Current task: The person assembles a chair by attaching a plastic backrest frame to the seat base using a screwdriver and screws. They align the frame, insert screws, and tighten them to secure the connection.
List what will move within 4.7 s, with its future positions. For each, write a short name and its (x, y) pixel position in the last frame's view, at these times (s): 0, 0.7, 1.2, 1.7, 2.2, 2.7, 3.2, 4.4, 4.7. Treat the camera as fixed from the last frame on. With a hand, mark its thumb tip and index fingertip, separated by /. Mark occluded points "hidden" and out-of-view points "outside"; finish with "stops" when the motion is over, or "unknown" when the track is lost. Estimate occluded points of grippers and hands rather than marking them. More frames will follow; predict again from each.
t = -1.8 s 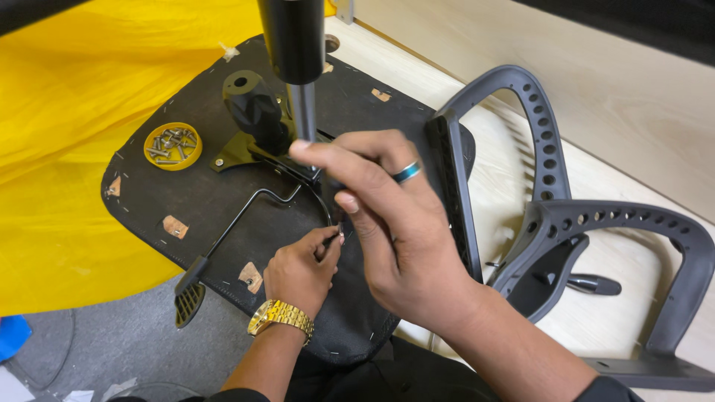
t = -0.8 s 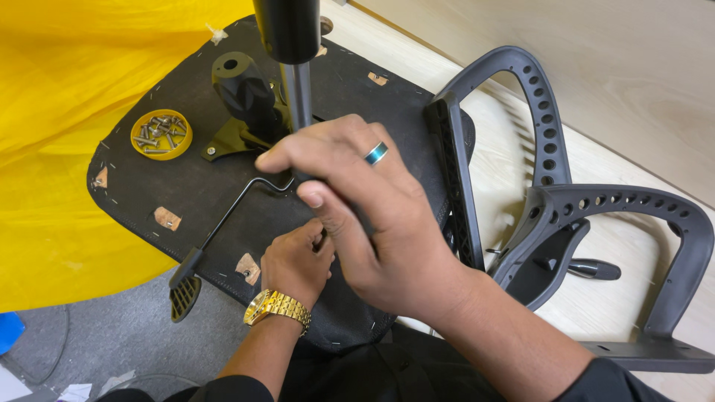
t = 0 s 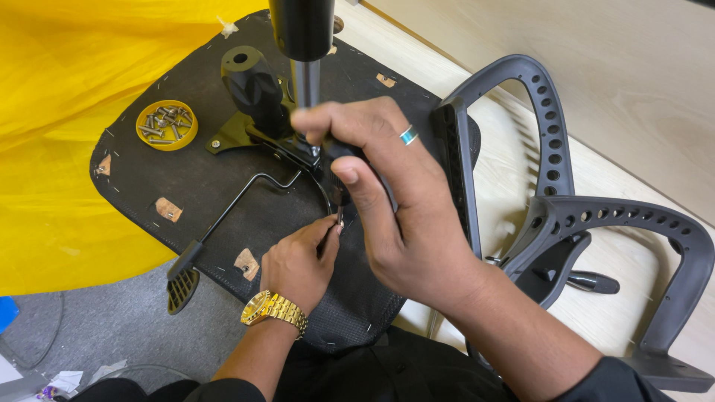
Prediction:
black-handled screwdriver: (342, 154) (333, 172) (326, 169) (307, 181) (328, 178) (356, 175) (351, 188) (339, 194) (331, 182)
left hand: (338, 231)/(337, 220) (337, 232)/(330, 226) (336, 227)/(333, 219) (334, 234)/(329, 231) (334, 233)/(332, 218) (335, 230)/(332, 223) (338, 232)/(330, 222) (328, 240)/(318, 244) (334, 235)/(331, 228)
right hand: (333, 164)/(310, 125) (298, 192)/(290, 152) (330, 182)/(302, 152) (302, 192)/(279, 166) (310, 187)/(291, 163) (332, 197)/(327, 152) (330, 200)/(318, 167) (307, 212)/(299, 176) (329, 179)/(303, 164)

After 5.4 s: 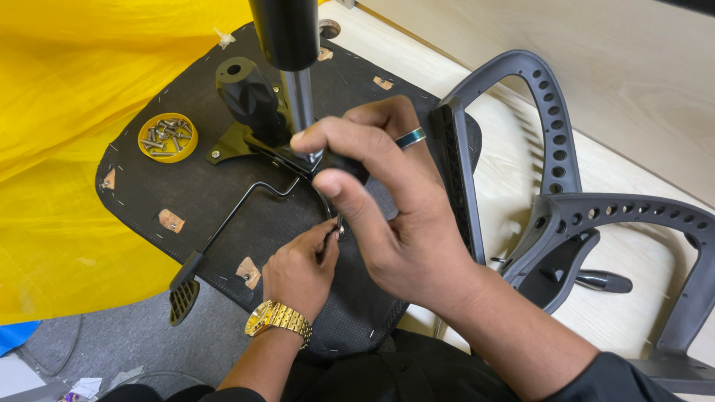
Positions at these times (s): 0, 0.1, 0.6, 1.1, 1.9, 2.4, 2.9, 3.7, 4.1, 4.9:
black-handled screwdriver: (341, 169) (346, 161) (344, 174) (337, 168) (325, 168) (320, 173) (318, 180) (316, 176) (317, 166) (336, 174)
left hand: (337, 235)/(335, 221) (338, 236)/(336, 225) (341, 236)/(334, 238) (342, 238)/(331, 238) (343, 238)/(333, 239) (340, 238)/(334, 230) (339, 240)/(330, 242) (335, 242)/(327, 239) (340, 241)/(331, 238) (338, 238)/(333, 230)
right hand: (323, 183)/(311, 148) (343, 160)/(319, 147) (343, 164)/(312, 156) (318, 180)/(299, 145) (318, 172)/(295, 143) (309, 178)/(288, 161) (314, 176)/(290, 160) (310, 181)/(285, 159) (309, 177)/(289, 146) (310, 188)/(302, 154)

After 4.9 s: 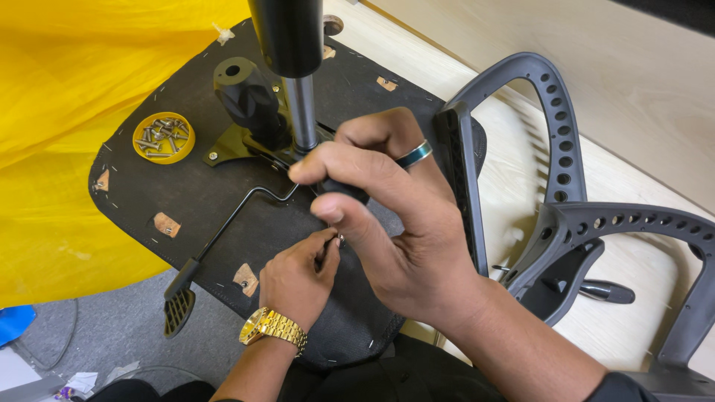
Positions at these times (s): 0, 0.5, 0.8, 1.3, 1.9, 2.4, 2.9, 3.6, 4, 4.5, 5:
black-handled screwdriver: (340, 190) (324, 193) (336, 192) (330, 202) (329, 187) (347, 191) (351, 190) (350, 188) (331, 187) (323, 197) (301, 215)
left hand: (338, 242)/(333, 233) (338, 251)/(322, 260) (340, 251)/(323, 254) (339, 251)/(323, 251) (341, 245)/(335, 237) (341, 243)/(333, 244) (342, 245)/(331, 249) (340, 246)/(336, 236) (341, 249)/(333, 243) (337, 246)/(331, 241) (335, 253)/(319, 262)
right hand: (312, 205)/(304, 166) (301, 213)/(284, 170) (293, 227)/(297, 165) (299, 212)/(294, 176) (324, 189)/(304, 166) (351, 185)/(316, 167) (338, 199)/(323, 181) (343, 189)/(320, 159) (320, 199)/(299, 155) (319, 199)/(296, 177) (295, 225)/(274, 199)

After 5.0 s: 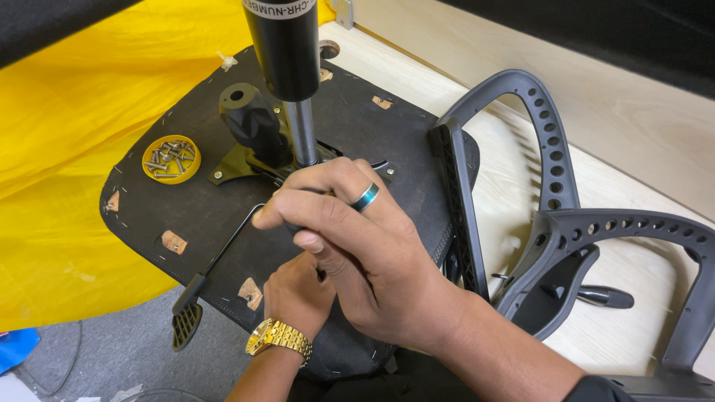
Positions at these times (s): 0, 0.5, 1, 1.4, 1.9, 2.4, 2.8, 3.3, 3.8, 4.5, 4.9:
black-handled screwdriver: (297, 227) (313, 218) (327, 217) (325, 210) (325, 212) (327, 208) (344, 198) (324, 218) (331, 202) (323, 202) (339, 187)
left hand: (334, 265)/(320, 275) (335, 260)/(321, 267) (337, 262)/(320, 268) (339, 263)/(328, 262) (338, 262)/(322, 269) (341, 267)/(323, 274) (344, 259)/(334, 248) (338, 263)/(321, 267) (340, 251)/(333, 248) (340, 255)/(332, 246) (340, 254)/(332, 253)
right hand: (292, 236)/(272, 213) (307, 223)/(291, 202) (295, 242)/(288, 195) (293, 232)/(290, 188) (295, 229)/(291, 187) (292, 236)/(291, 189) (311, 211)/(313, 190) (295, 233)/(291, 197) (306, 214)/(299, 181) (323, 195)/(299, 180) (338, 192)/(313, 165)

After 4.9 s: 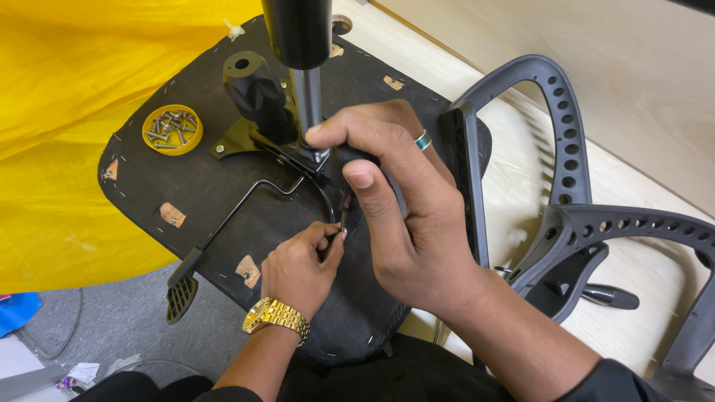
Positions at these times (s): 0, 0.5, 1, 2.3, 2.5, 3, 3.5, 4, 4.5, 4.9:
black-handled screwdriver: (351, 160) (314, 181) (327, 176) (331, 168) (340, 183) (332, 185) (341, 177) (345, 178) (349, 177) (334, 173)
left hand: (343, 237)/(335, 235) (343, 241)/(329, 246) (344, 241)/(333, 236) (344, 237)/(336, 233) (344, 244)/(324, 248) (341, 247)/(328, 242) (344, 241)/(334, 230) (345, 244)/(327, 242) (343, 241)/(333, 231) (341, 237)/(333, 235)
right hand: (350, 164)/(324, 135) (307, 192)/(284, 173) (311, 189)/(289, 165) (328, 170)/(305, 147) (304, 206)/(304, 163) (299, 206)/(289, 166) (320, 188)/(301, 171) (310, 196)/(309, 160) (318, 194)/(311, 157) (321, 185)/(295, 160)

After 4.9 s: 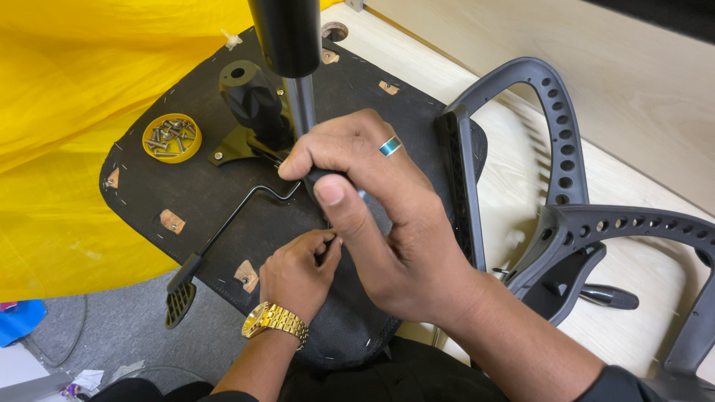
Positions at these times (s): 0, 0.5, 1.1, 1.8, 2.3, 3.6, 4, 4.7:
black-handled screwdriver: (324, 179) (323, 182) (317, 207) (312, 200) (303, 198) (347, 185) (338, 180) (312, 211)
left hand: (340, 242)/(332, 240) (340, 246)/(327, 247) (337, 254)/(323, 255) (341, 245)/(326, 244) (337, 249)/(324, 248) (344, 243)/(334, 244) (344, 245)/(336, 233) (336, 254)/(324, 251)
right hand: (311, 191)/(286, 167) (308, 201)/(286, 168) (288, 225)/(277, 187) (295, 224)/(289, 171) (291, 221)/(288, 175) (341, 169)/(324, 153) (325, 189)/(309, 149) (277, 233)/(270, 188)

